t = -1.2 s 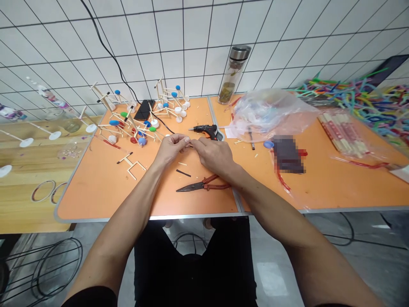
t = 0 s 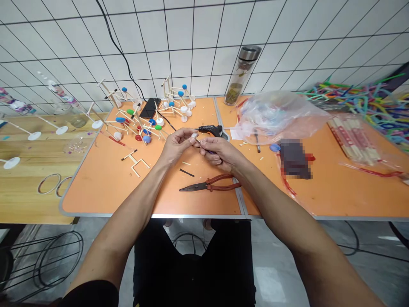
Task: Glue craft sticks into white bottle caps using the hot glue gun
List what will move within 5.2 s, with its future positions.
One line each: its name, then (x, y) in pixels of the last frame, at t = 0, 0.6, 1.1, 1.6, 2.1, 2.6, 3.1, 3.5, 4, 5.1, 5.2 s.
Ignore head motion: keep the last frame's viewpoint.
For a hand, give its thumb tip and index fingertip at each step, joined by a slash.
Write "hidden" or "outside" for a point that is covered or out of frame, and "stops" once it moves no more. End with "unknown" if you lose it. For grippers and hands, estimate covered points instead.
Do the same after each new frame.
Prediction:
purple-handled craft knife: (206, 149) (206, 151) (206, 139) (201, 141) (201, 141) (198, 144) (201, 147) (202, 147) (211, 154) (204, 148) (201, 146)
left hand: (199, 138)/(196, 133) (193, 133)/(190, 128) (187, 130)/(187, 125) (193, 135)/(193, 128) (197, 138)/(197, 132) (200, 138)/(196, 139) (200, 139)/(197, 138) (199, 138)/(195, 139) (201, 139)/(199, 138) (203, 142)/(198, 142) (204, 141)/(197, 144)
right hand: (195, 144)/(198, 146) (195, 138)/(198, 146) (198, 136)/(194, 136) (200, 140)/(197, 136) (199, 141)/(197, 147) (199, 144)/(198, 151) (198, 143)/(200, 153) (196, 148)/(197, 147) (196, 144)/(202, 151) (196, 144)/(200, 153) (198, 146)/(199, 153)

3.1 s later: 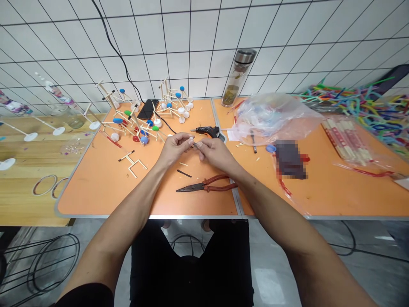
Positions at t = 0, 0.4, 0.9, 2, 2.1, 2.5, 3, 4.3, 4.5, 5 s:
white bottle cap: (192, 140) (190, 142) (192, 140) (193, 142) (193, 143) (192, 141) (185, 134) (190, 137) (191, 137) (192, 140)
purple-handled craft knife: (198, 148) (200, 148) (208, 155) (201, 149) (198, 147) (198, 148) (200, 137) (197, 143) (199, 145) (201, 147)
left hand: (197, 139)/(194, 139) (196, 139)/(192, 140) (198, 140)/(196, 139) (200, 143)/(195, 143) (200, 142)/(194, 145) (199, 140)/(194, 144) (187, 130)/(186, 128) (194, 137)/(192, 132) (195, 139)/(193, 134) (197, 141)/(193, 139)
right hand: (195, 144)/(197, 154) (194, 149)/(194, 148) (193, 145)/(199, 152) (193, 144)/(197, 154) (195, 147)/(196, 154) (195, 148)/(193, 152) (198, 139)/(192, 134) (200, 147)/(196, 142) (196, 146)/(194, 149) (195, 147)/(194, 151)

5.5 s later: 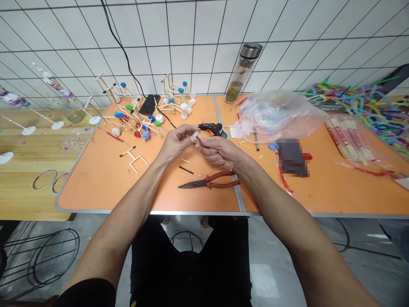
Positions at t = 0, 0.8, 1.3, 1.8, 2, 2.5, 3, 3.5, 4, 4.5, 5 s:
white bottle cap: (196, 135) (194, 138) (190, 129) (189, 127) (189, 128) (188, 128) (189, 129) (188, 127) (190, 129) (192, 130) (194, 131)
purple-handled craft knife: (203, 143) (198, 142) (210, 149) (209, 141) (204, 133) (205, 138) (204, 139) (202, 137) stops
left hand: (202, 138)/(200, 133) (200, 134)/(194, 137) (195, 130)/(192, 125) (189, 126)/(189, 121) (190, 125)/(189, 120) (188, 125)/(188, 123) (189, 127)/(187, 128) (186, 126)/(185, 127) (189, 128)/(186, 128) (191, 127)/(186, 132) (195, 132)/(193, 126)
right hand: (196, 140)/(198, 147) (199, 143)/(199, 146) (200, 135)/(198, 146) (205, 125)/(200, 138) (200, 129)/(195, 133) (197, 139)/(194, 130) (197, 141)/(193, 131) (198, 139)/(194, 130) (200, 138)/(194, 131) (200, 138)/(196, 131) (201, 139)/(198, 136)

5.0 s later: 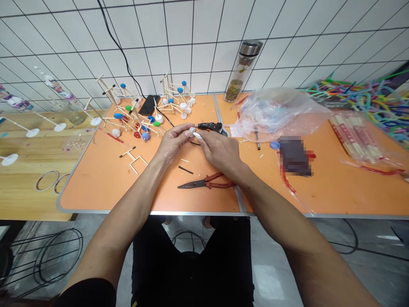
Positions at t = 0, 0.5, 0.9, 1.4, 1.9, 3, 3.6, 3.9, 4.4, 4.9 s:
purple-handled craft knife: (199, 137) (207, 147) (196, 138) (197, 139) (201, 135) (200, 139) (197, 139) (196, 141) (199, 140) (198, 132)
left hand: (194, 131)/(192, 126) (196, 134)/(196, 128) (196, 132)/(193, 131) (195, 130)/(193, 129) (186, 124)/(186, 122) (196, 134)/(195, 129) (197, 131)/(195, 135) (198, 128)/(193, 140) (200, 134)/(197, 134) (184, 118)/(183, 127)
right hand: (200, 139)/(197, 135) (197, 133)/(195, 146) (201, 141)/(199, 143) (199, 138)/(198, 143) (199, 135)/(197, 132) (198, 137)/(197, 146) (200, 140)/(201, 142) (201, 141)/(200, 144) (198, 140)/(198, 148) (201, 132)/(196, 140)

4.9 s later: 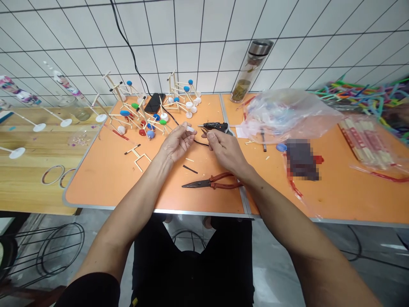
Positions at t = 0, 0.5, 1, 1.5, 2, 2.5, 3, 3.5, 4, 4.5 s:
white bottle cap: (190, 130) (192, 129) (196, 131) (199, 132) (201, 131) (204, 130) (204, 131) (202, 132) stops
purple-handled craft knife: (204, 131) (205, 138) (205, 136) (205, 136) (205, 136) (211, 145) (213, 147) (206, 136) (209, 142) (214, 149)
left hand: (190, 117)/(189, 126) (192, 118)/(192, 127) (195, 126)/(193, 128) (199, 127)/(195, 130) (204, 128)/(199, 131) (206, 133)/(197, 131) (207, 133)/(198, 130) (206, 134)/(203, 125) (208, 129)/(200, 137) (210, 136)/(205, 132)
right hand: (207, 131)/(201, 139) (203, 140)/(202, 133) (206, 138)/(206, 138) (207, 138)/(207, 137) (207, 139)/(207, 138) (204, 133)/(201, 145) (203, 134)/(203, 146) (207, 138)/(206, 139) (206, 141)/(205, 144) (201, 137)/(202, 148)

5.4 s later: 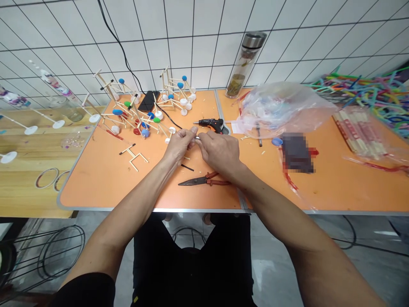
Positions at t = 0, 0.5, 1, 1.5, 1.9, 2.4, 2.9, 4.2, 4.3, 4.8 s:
white bottle cap: (195, 134) (188, 126) (187, 126) (191, 127) (194, 128) (196, 127) (195, 129) (195, 133) stops
purple-handled craft knife: (198, 139) (202, 128) (202, 136) (202, 133) (202, 133) (202, 133) (203, 139) (198, 138) stops
left hand: (199, 123)/(191, 140) (185, 112)/(190, 122) (185, 120)/(186, 123) (190, 124)/(190, 120) (194, 125)/(193, 121) (197, 127)/(195, 122) (201, 130)/(198, 124) (203, 127)/(193, 133) (204, 128)/(195, 132) (200, 121)/(189, 139)
right hand: (200, 139)/(200, 144) (203, 125)/(201, 137) (196, 137)/(194, 127) (201, 134)/(199, 130) (202, 134)/(200, 130) (203, 135)/(201, 131) (198, 130)/(195, 142) (198, 136)/(200, 140) (197, 135)/(198, 144) (198, 138)/(199, 139)

